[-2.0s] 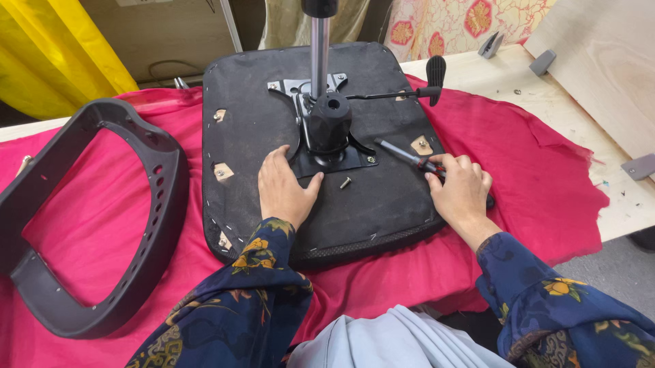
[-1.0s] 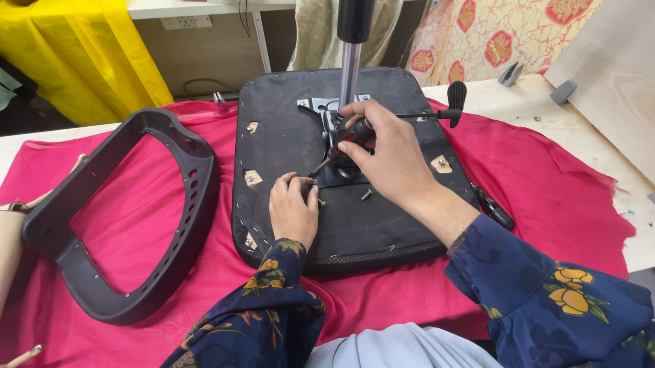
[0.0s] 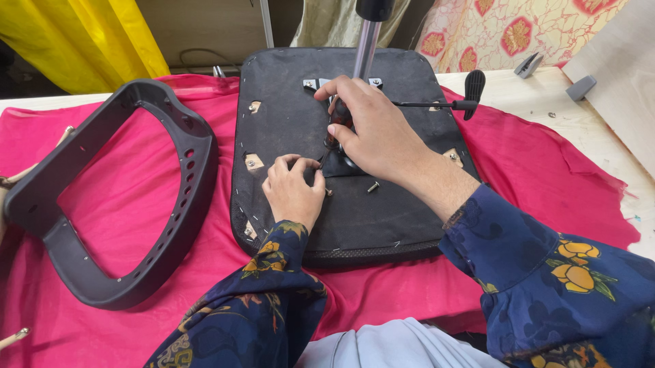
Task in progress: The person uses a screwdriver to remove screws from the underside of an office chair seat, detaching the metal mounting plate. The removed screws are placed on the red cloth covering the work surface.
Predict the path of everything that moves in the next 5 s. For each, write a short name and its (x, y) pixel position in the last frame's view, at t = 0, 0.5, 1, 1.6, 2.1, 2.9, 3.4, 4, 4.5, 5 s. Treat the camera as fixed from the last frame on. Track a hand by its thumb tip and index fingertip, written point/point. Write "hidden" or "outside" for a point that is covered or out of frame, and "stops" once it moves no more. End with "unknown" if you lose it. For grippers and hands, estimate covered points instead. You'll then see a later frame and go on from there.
right hand: (332, 128)/(324, 101) (326, 114)/(321, 81) (323, 106)/(332, 88) (326, 95)/(336, 86) (319, 106)/(330, 95) (336, 100)/(332, 86) (336, 104)/(330, 92) (353, 92)/(349, 84) (345, 90)/(353, 87) (335, 98)/(345, 92)

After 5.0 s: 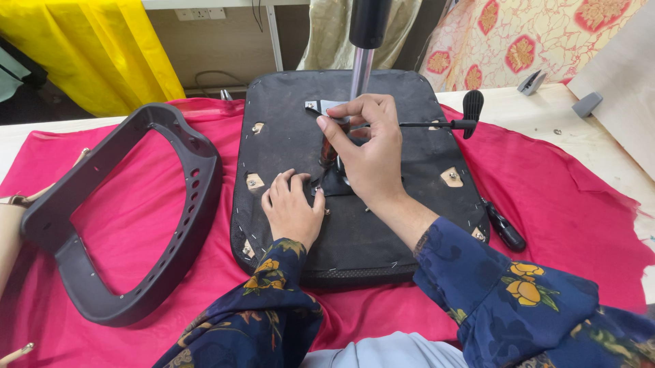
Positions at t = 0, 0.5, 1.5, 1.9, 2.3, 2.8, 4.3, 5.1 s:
right hand: (326, 123)/(335, 117) (314, 123)/(319, 110) (325, 116)/(321, 105) (321, 118)/(319, 107) (320, 118)/(326, 113) (330, 113)/(334, 104) (317, 119)/(310, 110) (322, 117)/(315, 109)

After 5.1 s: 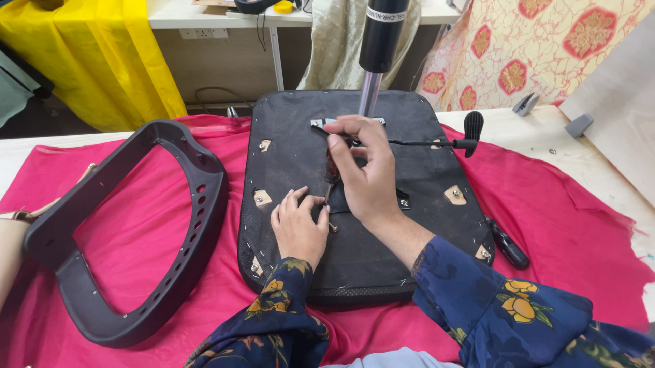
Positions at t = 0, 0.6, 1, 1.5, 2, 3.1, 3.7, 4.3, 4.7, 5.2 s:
red and black handled screwdriver: (333, 169) (331, 168) (330, 168) (323, 173) (327, 161) (331, 166) (332, 165) (329, 167) (333, 165) (329, 182)
left hand: (326, 208)/(320, 202) (324, 209)/(322, 201) (328, 208)/(319, 204) (324, 211)/(323, 201) (326, 208)/(319, 202) (316, 208)/(310, 194) (316, 209)/(312, 199) (315, 208)/(311, 199) (322, 208)/(311, 198) (323, 208)/(318, 200)
right hand: (336, 137)/(329, 130) (327, 140)/(331, 128) (332, 139)/(326, 131) (312, 143)/(319, 140) (310, 154)/(318, 144) (332, 136)/(329, 124) (336, 140)/(336, 125) (331, 143)/(329, 128) (343, 137)/(341, 126) (326, 166)/(329, 153)

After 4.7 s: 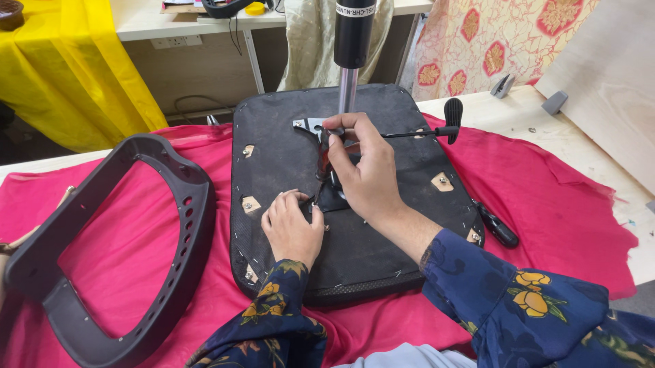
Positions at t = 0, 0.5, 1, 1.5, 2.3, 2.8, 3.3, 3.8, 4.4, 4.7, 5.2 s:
red and black handled screwdriver: (323, 164) (320, 181) (330, 168) (322, 174) (309, 175) (313, 167) (317, 164) (329, 164) (331, 166) (325, 169) (335, 171)
right hand: (331, 135)/(328, 125) (316, 165)/(318, 153) (329, 139)/(328, 126) (321, 149)/(316, 137) (301, 165)/(289, 157) (295, 160)/(300, 151) (316, 137)/(312, 123) (339, 139)/(336, 124) (335, 133)/(343, 116) (323, 142)/(315, 130) (331, 163)/(323, 146)

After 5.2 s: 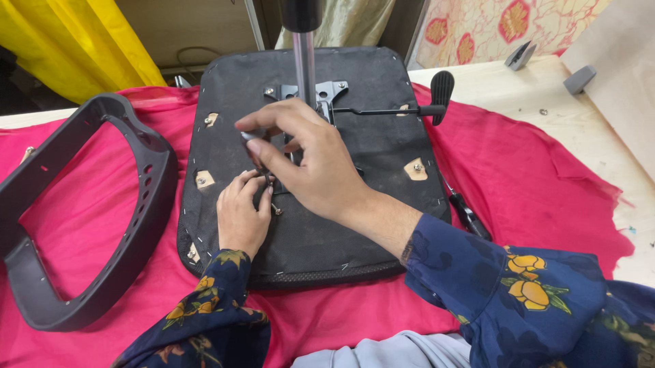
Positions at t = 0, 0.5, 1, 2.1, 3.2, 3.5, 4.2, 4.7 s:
red and black handled screwdriver: (260, 155) (270, 141) (257, 144) (261, 143) (254, 144) (257, 142) (257, 135) (254, 139)
right hand: (255, 146)/(244, 125) (259, 111)/(272, 88) (253, 117)/(251, 89) (269, 115)/(269, 97) (259, 115)/(255, 97) (258, 118)/(258, 105) (259, 111)/(262, 91) (254, 115)/(254, 100)

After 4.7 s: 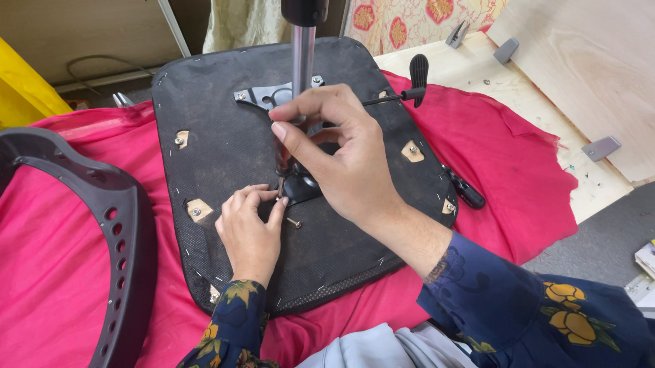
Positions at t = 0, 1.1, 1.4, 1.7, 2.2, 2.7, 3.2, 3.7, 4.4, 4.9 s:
right hand: (282, 131)/(278, 114) (274, 148)/(280, 131) (284, 148)/(274, 126) (279, 144)/(277, 125) (296, 125)/(288, 105) (287, 129)/(277, 108) (291, 114)/(276, 94) (285, 127)/(271, 108) (288, 124)/(276, 103) (294, 123)/(284, 101)

